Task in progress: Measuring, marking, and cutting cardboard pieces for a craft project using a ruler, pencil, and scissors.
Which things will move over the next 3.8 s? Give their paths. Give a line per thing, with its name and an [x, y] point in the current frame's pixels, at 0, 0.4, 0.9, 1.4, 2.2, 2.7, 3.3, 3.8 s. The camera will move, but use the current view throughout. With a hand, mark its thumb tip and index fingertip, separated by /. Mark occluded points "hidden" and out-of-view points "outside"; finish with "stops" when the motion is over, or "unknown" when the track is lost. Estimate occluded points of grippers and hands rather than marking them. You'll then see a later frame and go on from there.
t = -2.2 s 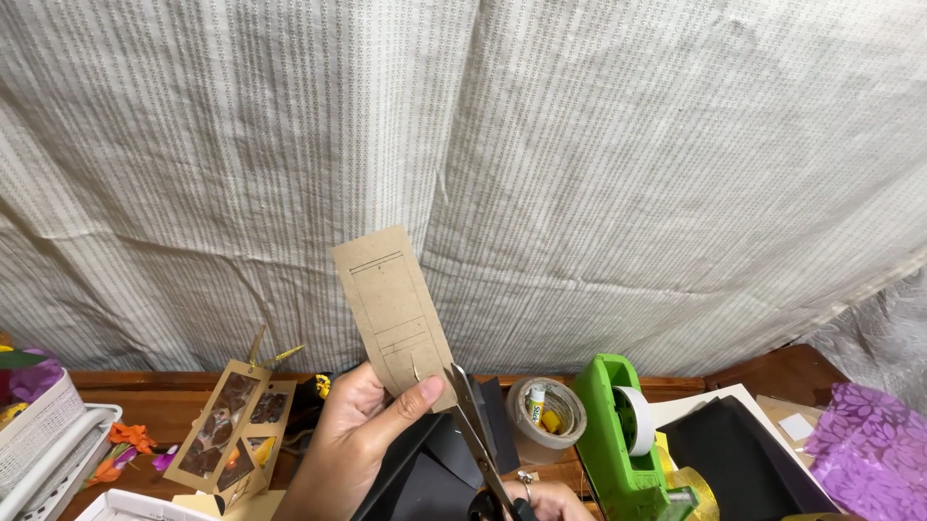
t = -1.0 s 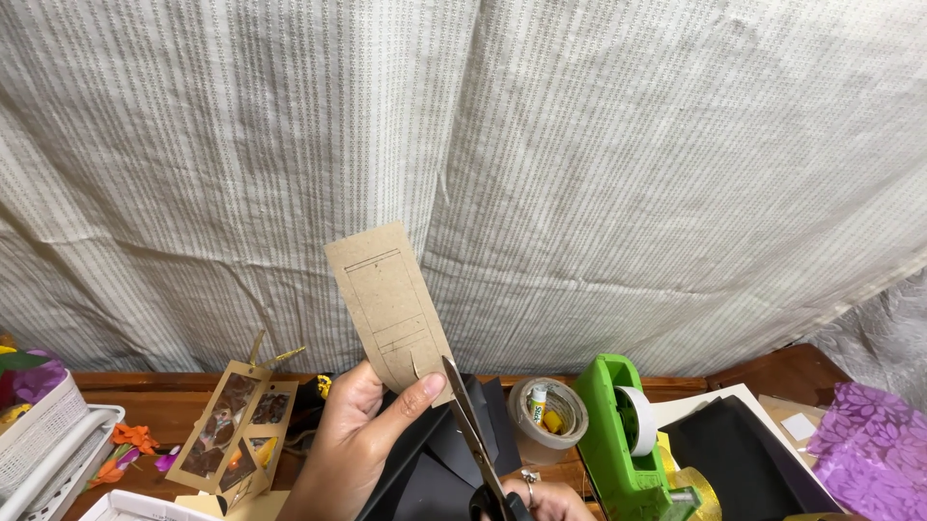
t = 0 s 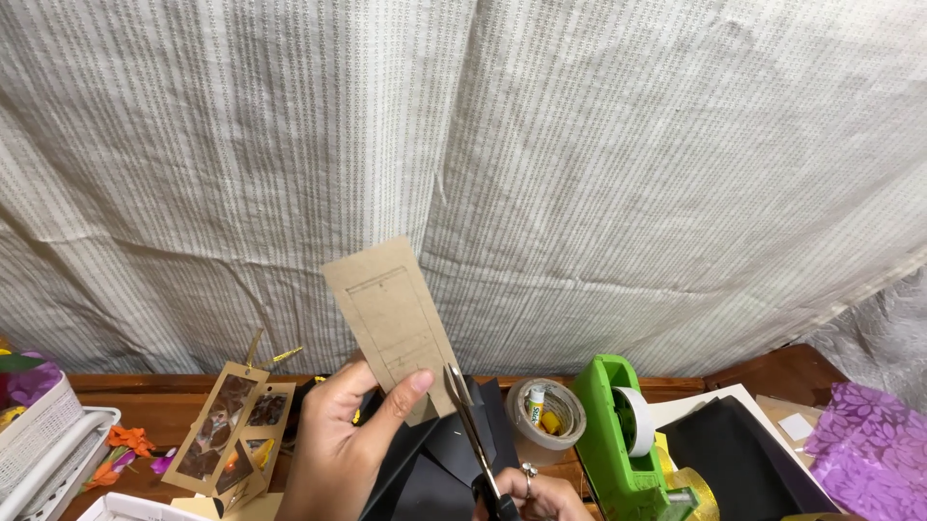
pencil-marked brown cardboard: [392, 326] [413, 336] [414, 336] [413, 334] [457, 355] [456, 353] [474, 370] [470, 369]
black-handled scissors: [479, 454] [487, 450] [486, 447] [485, 446] [504, 443] [505, 441] [519, 458] [516, 456]
left hand: [428, 379]/[443, 363] [443, 391]/[463, 372] [443, 388]/[464, 368] [444, 388]/[461, 364] [472, 405]/[490, 396] [474, 403]/[494, 386] [492, 423]/[506, 416] [489, 420]/[504, 414]
right hand: outside/[482, 514] outside/[486, 509] [482, 518]/[480, 509] [486, 519]/[485, 510] [500, 489]/[490, 501] [493, 491]/[490, 501] [526, 459]/[484, 480] [521, 465]/[496, 494]

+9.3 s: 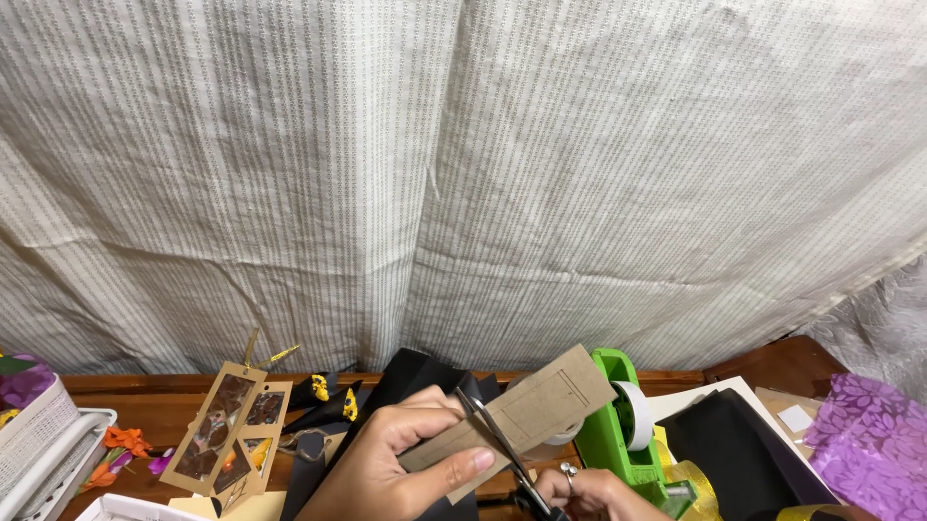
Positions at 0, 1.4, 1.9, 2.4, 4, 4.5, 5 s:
pencil-marked brown cardboard: [519, 417] [450, 381] [442, 374] [441, 362] [426, 367] stops
black-handled scissors: [516, 465] hidden hidden [490, 456] hidden hidden [489, 447]
left hand: [486, 458]/[476, 471] [408, 362]/[412, 356] [397, 362]/[406, 355] [445, 380]/[430, 344] [439, 390]/[456, 374] [432, 388]/[449, 375] [433, 391]/[448, 380]

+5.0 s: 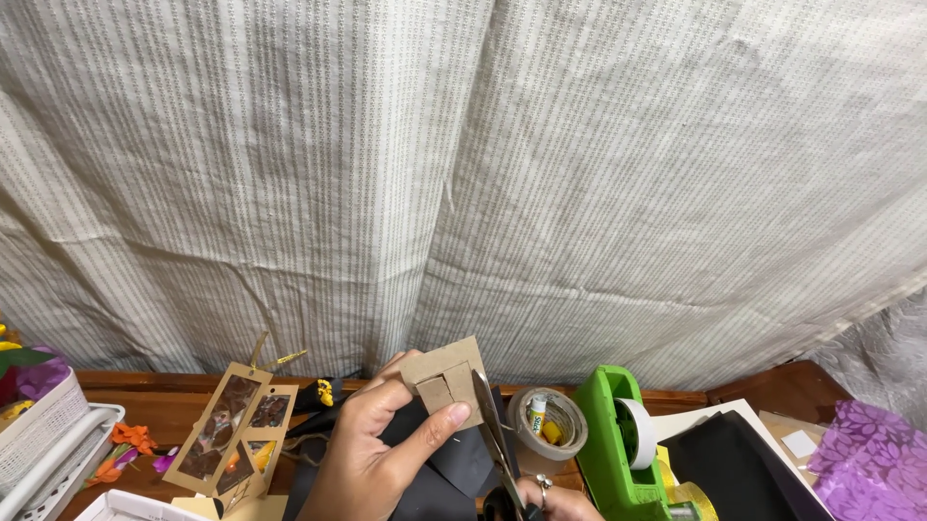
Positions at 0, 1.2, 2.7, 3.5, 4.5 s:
pencil-marked brown cardboard: [449, 384] [451, 380] [472, 403] [475, 428] [477, 426]
left hand: [460, 408]/[474, 397] [464, 403]/[478, 394] [490, 421]/[499, 404] [473, 403]/[466, 440] [476, 404]/[475, 433]
right hand: [501, 494]/[480, 501] [507, 514]/[501, 518] [511, 508]/[515, 519] [523, 513]/[519, 517] [509, 511]/[514, 520]

